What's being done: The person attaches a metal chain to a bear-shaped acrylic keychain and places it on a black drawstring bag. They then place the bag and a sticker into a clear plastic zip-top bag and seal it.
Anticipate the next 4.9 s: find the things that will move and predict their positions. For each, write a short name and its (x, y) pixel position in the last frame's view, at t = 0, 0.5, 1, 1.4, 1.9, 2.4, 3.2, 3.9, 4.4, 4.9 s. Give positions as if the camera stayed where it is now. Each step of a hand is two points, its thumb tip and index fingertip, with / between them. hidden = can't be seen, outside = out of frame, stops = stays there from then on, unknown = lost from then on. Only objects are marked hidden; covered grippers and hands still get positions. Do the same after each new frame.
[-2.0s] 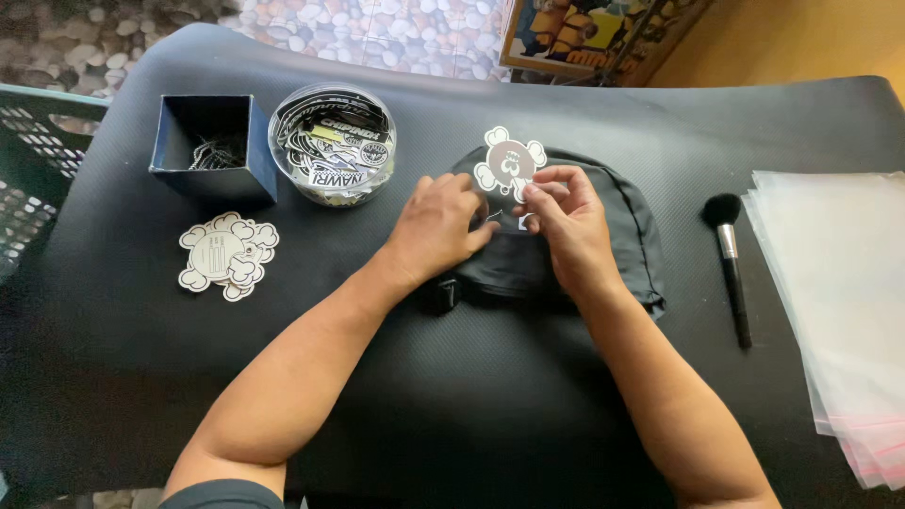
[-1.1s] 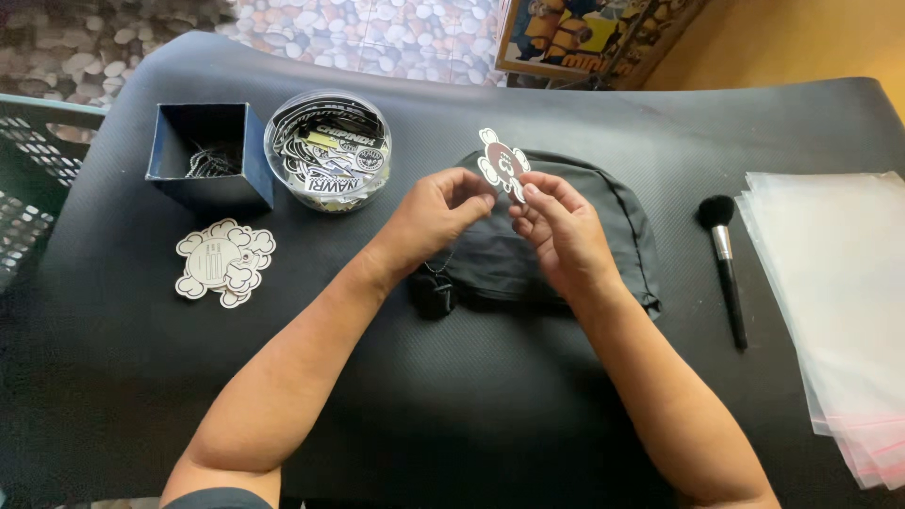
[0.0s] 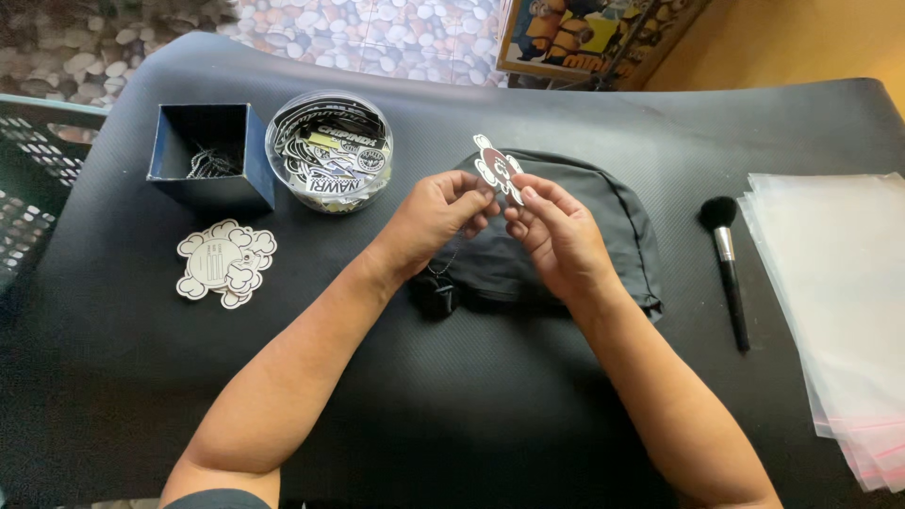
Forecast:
brown and white skull-and-bones tag: (498, 171) (497, 173) (504, 164) (509, 162) (507, 160) (524, 164) (509, 147) (513, 164) (517, 172) (516, 174)
thin grey tag string: (450, 262) (451, 257) (447, 259) (449, 257) (451, 248) (470, 238) (462, 235) (468, 251) stops
left hand: (494, 193)/(495, 192) (493, 195)/(497, 195) (497, 191)/(499, 193) (495, 187)/(490, 200) (487, 179)/(487, 196) (511, 189)/(507, 203) (477, 163)/(488, 166) (484, 176)/(481, 151) (487, 179)/(488, 157) (486, 181)/(489, 157)
right hand: (523, 191)/(515, 178) (521, 194)/(513, 180) (526, 193)/(522, 179) (525, 194)/(521, 177) (516, 211)/(538, 188) (493, 210)/(501, 208) (490, 214)/(501, 191) (504, 204)/(499, 202) stops

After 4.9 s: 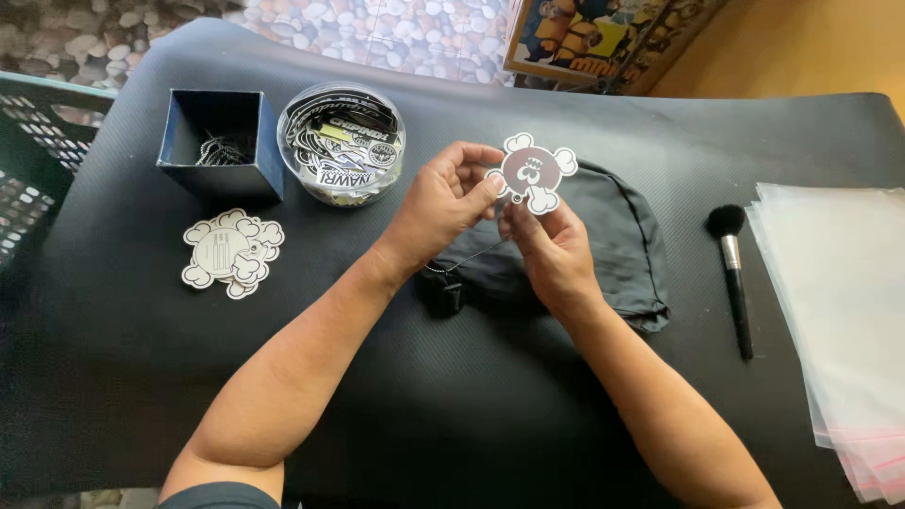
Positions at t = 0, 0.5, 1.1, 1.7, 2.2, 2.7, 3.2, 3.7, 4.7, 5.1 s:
brown and white skull-and-bones tag: (530, 174) (529, 172) (529, 176) (516, 168) (516, 173) (511, 196) (509, 200) (503, 210) (491, 221) (482, 234)
thin grey tag string: (481, 250) (481, 252) (482, 255) (483, 255) (484, 257) (473, 251) (468, 256) (463, 264) (467, 262) (475, 244)
left hand: (500, 180)/(503, 156) (498, 181)/(501, 155) (497, 183)/(499, 156) (489, 181)/(497, 166) (503, 202)/(500, 199) (499, 209)/(491, 205) (472, 221)/(459, 203) (419, 269)/(412, 267) (460, 243)/(454, 243) (498, 202)/(486, 199)
right hand: (517, 205)/(517, 203) (518, 203)/(516, 197) (518, 205)/(528, 189) (531, 198)/(529, 186) (524, 199)/(525, 195) (509, 217)/(521, 185) (492, 223)/(497, 216) (499, 218)/(507, 208) stops

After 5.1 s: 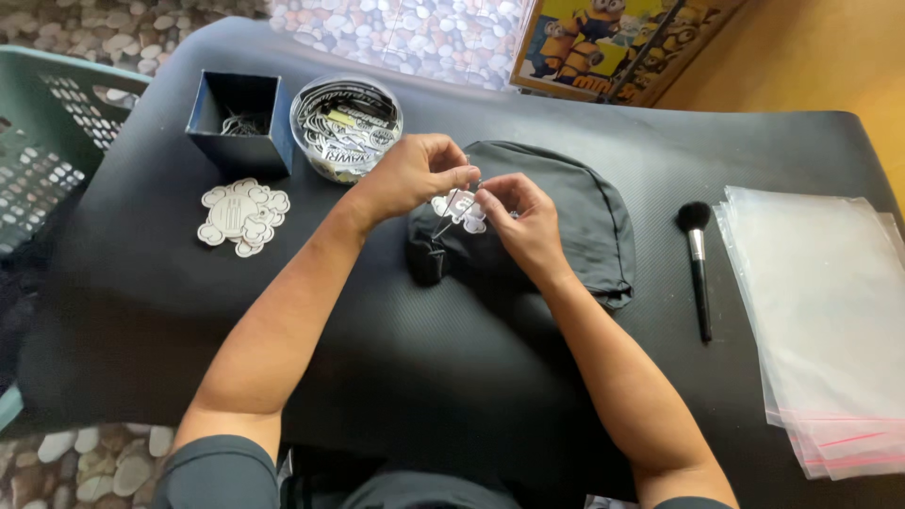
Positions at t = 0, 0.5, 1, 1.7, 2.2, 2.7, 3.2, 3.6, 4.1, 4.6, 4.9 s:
thin grey tag string: (455, 215) (456, 208) (457, 205) (461, 207) (459, 207) (462, 211) (459, 211) (464, 199) (478, 192) (481, 198) (482, 206)
left hand: (475, 176)/(466, 174) (478, 180)/(476, 174) (475, 182)/(477, 169) (481, 181)/(484, 154) (479, 187)/(486, 146) (480, 184)/(488, 158) (484, 190)/(488, 192) (476, 199)/(478, 201) (469, 207)/(474, 203) (462, 211)/(462, 211) (464, 202)/(468, 198)
right hand: (477, 192)/(481, 183) (482, 188)/(485, 178) (484, 185)/(488, 179) (490, 183)/(493, 179) (484, 184)/(486, 174) (491, 193)/(490, 184) (491, 189)/(489, 181) (482, 191)/(466, 184) (495, 185)/(491, 179) (507, 194)/(501, 194) (501, 223)/(487, 207)

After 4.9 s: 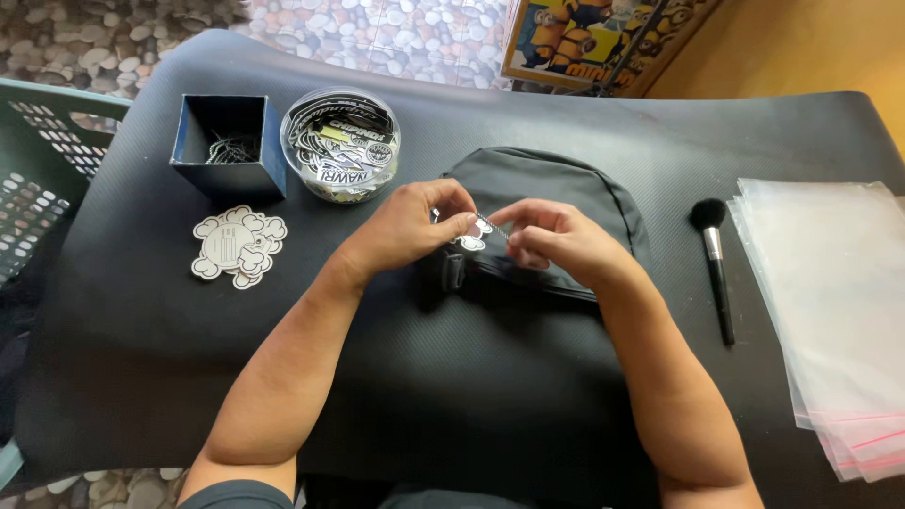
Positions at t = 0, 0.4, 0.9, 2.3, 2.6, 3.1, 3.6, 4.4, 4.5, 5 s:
thin grey tag string: (492, 225) (500, 200) (485, 201) (485, 210) (483, 209) (479, 208) (483, 213) (482, 211) (481, 207) (478, 204)
right hand: (512, 241)/(497, 225) (517, 217)/(493, 192) (496, 218)/(484, 192) (496, 214)/(498, 189) (494, 213)/(490, 207) (492, 214)/(480, 205) (495, 213)/(491, 189) (483, 210)/(491, 198) (489, 205)/(493, 186) (479, 216)/(482, 200)

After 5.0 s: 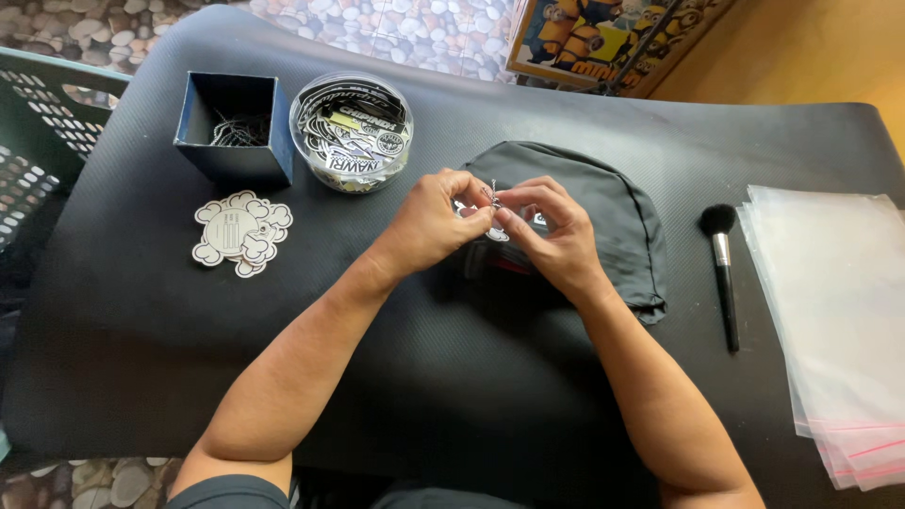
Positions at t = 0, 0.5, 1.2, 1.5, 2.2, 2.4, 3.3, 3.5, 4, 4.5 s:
left hand: (495, 215)/(489, 209) (498, 213)/(495, 208) (502, 207)/(507, 197) (505, 206)/(510, 196) (503, 204)/(505, 199) (505, 210)/(503, 205) (506, 200)/(503, 203) (502, 195)/(504, 200) (502, 195)/(498, 203) (511, 201)/(500, 203)
right hand: (496, 212)/(499, 196) (506, 204)/(504, 195) (514, 200)/(512, 191) (514, 202)/(519, 193) (512, 199)/(512, 190) (512, 201)/(514, 196) (509, 200)/(508, 193) (510, 198)/(517, 194) (514, 198)/(516, 195) (507, 203)/(518, 201)

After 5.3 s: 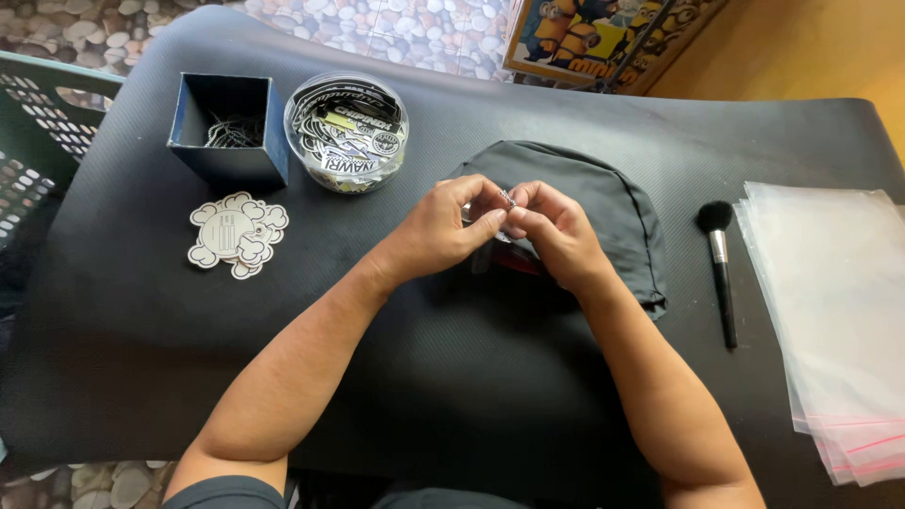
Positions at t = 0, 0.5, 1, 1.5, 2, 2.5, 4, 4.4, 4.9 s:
left hand: (507, 219)/(506, 213) (514, 222)/(512, 213) (512, 213)/(508, 206) (504, 201)/(504, 203) (505, 203)/(503, 201) (504, 198)/(506, 197) (513, 208)/(509, 201) (523, 203)/(526, 201) (513, 207)/(523, 204)
right hand: (514, 211)/(515, 209) (519, 213)/(518, 210) (520, 207)/(520, 203) (510, 209)/(513, 204) (512, 204)/(509, 200) (514, 207)/(517, 203) (525, 200)/(521, 198) stops

